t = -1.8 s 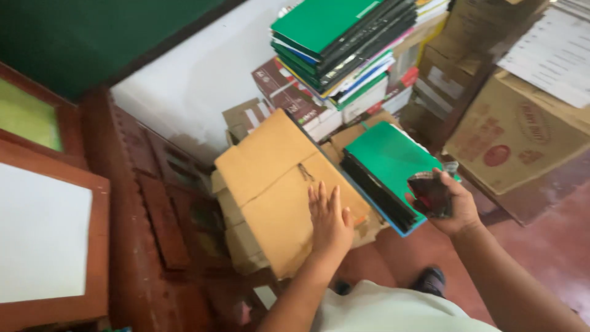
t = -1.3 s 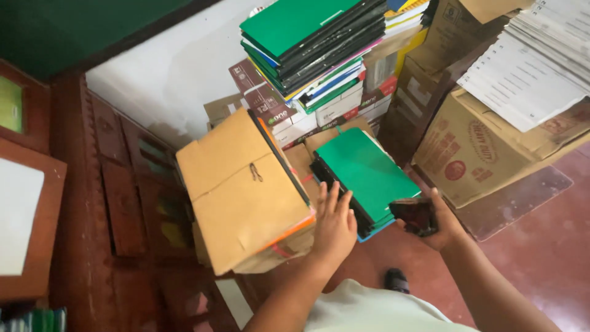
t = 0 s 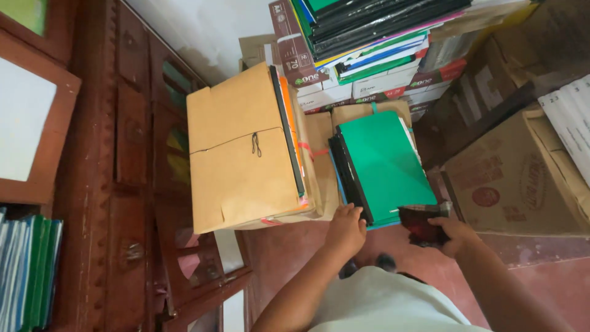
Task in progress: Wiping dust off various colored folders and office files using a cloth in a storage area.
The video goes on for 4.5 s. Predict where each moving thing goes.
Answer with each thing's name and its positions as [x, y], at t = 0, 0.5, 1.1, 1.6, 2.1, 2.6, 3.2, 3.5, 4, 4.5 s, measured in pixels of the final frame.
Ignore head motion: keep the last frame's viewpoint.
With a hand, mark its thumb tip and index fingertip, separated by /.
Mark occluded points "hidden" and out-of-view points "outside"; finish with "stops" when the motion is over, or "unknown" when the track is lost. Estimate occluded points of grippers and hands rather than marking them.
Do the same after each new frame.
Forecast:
dark red patterned cloth: [423, 224] [421, 211] [394, 186] [396, 190] [383, 147] [343, 143] [377, 121] [353, 157] [399, 169] [381, 205]
left hand: [364, 222]/[361, 210] [371, 229]/[361, 218] [381, 250]/[371, 240] [370, 202]/[361, 185] [371, 201]/[362, 192] [376, 204]/[364, 194] [377, 203]/[367, 191] [376, 200]/[367, 189] [372, 199]/[364, 185] [363, 218]/[351, 206]
right hand: [416, 213]/[427, 220] [417, 199]/[428, 205] [406, 204]/[393, 187] [390, 200]/[385, 184] [379, 156]/[380, 140] [336, 151]/[331, 139] [369, 125]/[374, 113] [349, 165]/[343, 151] [393, 178]/[396, 161] [381, 218]/[371, 207]

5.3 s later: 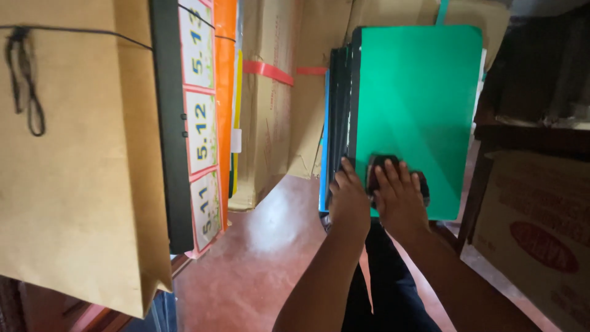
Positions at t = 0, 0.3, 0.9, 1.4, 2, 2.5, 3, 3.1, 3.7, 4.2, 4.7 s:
dark red patterned cloth: [392, 179] [384, 153] [435, 131] [368, 137] [435, 118] [438, 191] [444, 206] [441, 210] [437, 240] [433, 278] hidden
green folder with black spine: [413, 122] [413, 122] [413, 122] [413, 122] [413, 122] [413, 122] [416, 136] [417, 137] [405, 175] [394, 219] [387, 274]
left hand: [354, 183]/[341, 161] [357, 184]/[342, 166] [350, 198]/[339, 166] [353, 195]/[340, 166] [361, 202]/[339, 163] [361, 199]/[336, 159] [366, 201]/[343, 193] [365, 202]/[342, 193] [361, 236]/[341, 209] [344, 238]/[327, 228] [332, 277]/[312, 266]
right hand: [376, 192]/[376, 167] [365, 164]/[364, 140] [424, 141]/[441, 115] [355, 146]/[346, 123] [426, 126]/[438, 100] [432, 196]/[454, 177] [446, 207]/[465, 186] [443, 209]/[466, 187] [427, 224]/[434, 218] [422, 270]/[420, 266] unknown

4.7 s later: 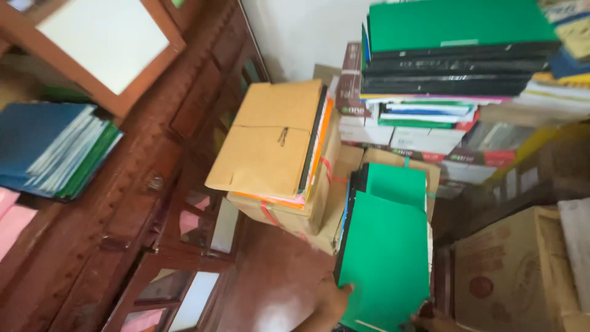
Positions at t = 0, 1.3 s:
green folder with black spine: [384, 263] [319, 287]
left hand: [349, 285]/[336, 280] outside

